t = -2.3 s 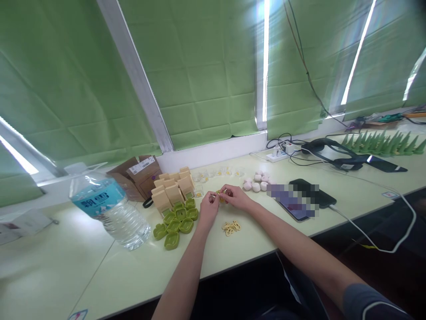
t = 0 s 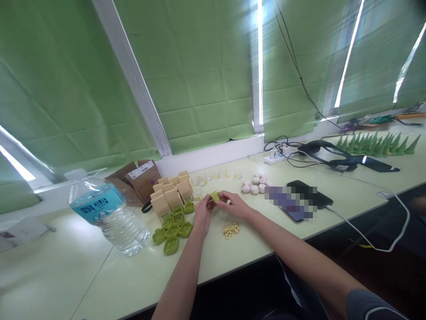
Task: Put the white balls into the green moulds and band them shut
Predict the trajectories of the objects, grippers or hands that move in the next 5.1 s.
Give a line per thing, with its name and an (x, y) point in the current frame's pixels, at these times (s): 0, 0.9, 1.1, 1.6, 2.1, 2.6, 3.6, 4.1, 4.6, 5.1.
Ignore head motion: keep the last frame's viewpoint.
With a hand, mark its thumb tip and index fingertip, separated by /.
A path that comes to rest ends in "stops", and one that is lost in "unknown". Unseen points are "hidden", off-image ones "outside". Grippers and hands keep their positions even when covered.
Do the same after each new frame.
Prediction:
green plastic mould: (215, 196) (213, 203) (212, 205) (208, 204) (212, 202) (212, 203) (217, 198) (219, 197) stops
left hand: (211, 194)/(215, 194) (212, 194)/(218, 194) (211, 194)/(218, 195) (205, 194)/(212, 196) (210, 196)/(214, 189) (212, 196)/(216, 195) (215, 197)/(216, 192) (218, 197)/(217, 193) (219, 199)/(217, 192) (222, 200)/(219, 195)

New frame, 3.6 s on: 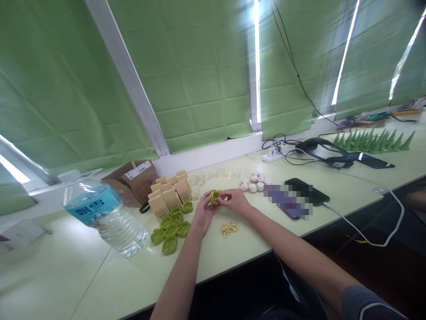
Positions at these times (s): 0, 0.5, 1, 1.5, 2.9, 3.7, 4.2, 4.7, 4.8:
left hand: (212, 196)/(214, 191) (215, 196)/(215, 192) (217, 198)/(215, 191) (220, 199)/(217, 194) (215, 196)/(214, 196) (218, 197)/(216, 193) (219, 197)/(217, 193) stops

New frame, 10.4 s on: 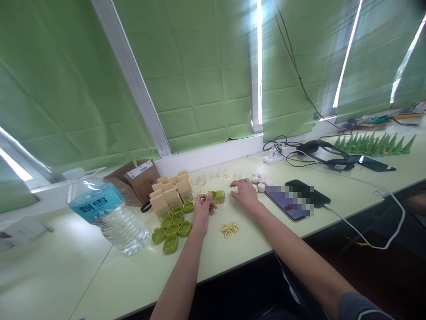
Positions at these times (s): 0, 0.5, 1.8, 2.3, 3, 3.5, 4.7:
green plastic mould: (211, 207) (211, 207) (215, 193) (215, 193) (213, 195) (213, 195) (217, 205)
left hand: (213, 193)/(207, 198) (213, 193)/(208, 198) (216, 196)/(210, 194) (218, 197)/(211, 194) (217, 197)/(213, 191) (216, 197)/(214, 191) (216, 196)/(216, 198)
right hand: (233, 192)/(231, 188) (239, 189)/(235, 184) (221, 193)/(223, 190) (221, 193)/(223, 190) (219, 200)/(219, 194) (218, 201)/(217, 198) (219, 203)/(215, 197)

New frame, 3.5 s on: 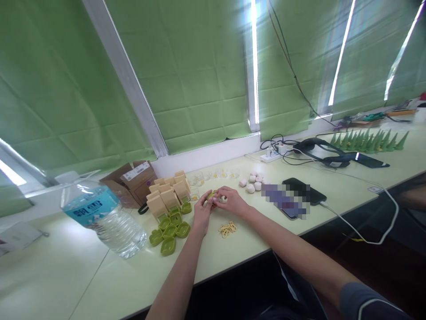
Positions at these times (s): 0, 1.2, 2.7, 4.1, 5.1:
green plastic mould: (210, 196) (214, 205) hidden (213, 205) (215, 197)
left hand: (213, 197)/(212, 191) (213, 197)/(214, 198) (214, 198)/(215, 196) (212, 197)/(214, 197) (213, 197)/(214, 201)
right hand: (215, 201)/(214, 199) (216, 203)/(212, 197) (217, 204)/(212, 196) (216, 203)/(212, 199) (217, 195)/(216, 189)

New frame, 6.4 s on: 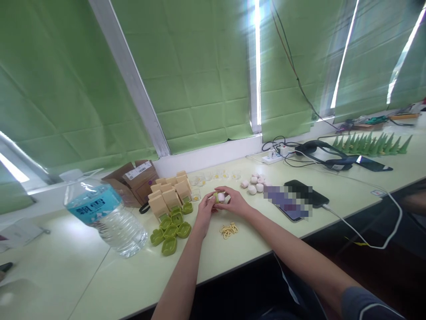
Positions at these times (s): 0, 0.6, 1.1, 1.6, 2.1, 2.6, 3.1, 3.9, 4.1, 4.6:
green plastic mould: (216, 197) hidden hidden hidden (202, 200) (203, 201) hidden hidden hidden hidden
white ball: (221, 196) (213, 208) (210, 206) (211, 203) (207, 199) (208, 200) (212, 201) stops
clear plastic cup: hidden (202, 189) (210, 183) (226, 191) (224, 194) (218, 202) stops
yellow band: hidden hidden hidden hidden (205, 207) (205, 207) (204, 204) (203, 199) stops
left hand: (215, 197)/(216, 194) (209, 198)/(213, 201) (208, 197)/(213, 201) (206, 196)/(209, 199) (202, 196)/(202, 198) (203, 196)/(203, 197) (209, 195)/(207, 195) (211, 195)/(207, 196) stops
right hand: (216, 206)/(215, 190) (201, 190)/(198, 189) (208, 187)/(210, 183) (224, 188)/(227, 184) (225, 189)/(222, 186) (216, 198)/(214, 197) (216, 201)/(215, 195) stops

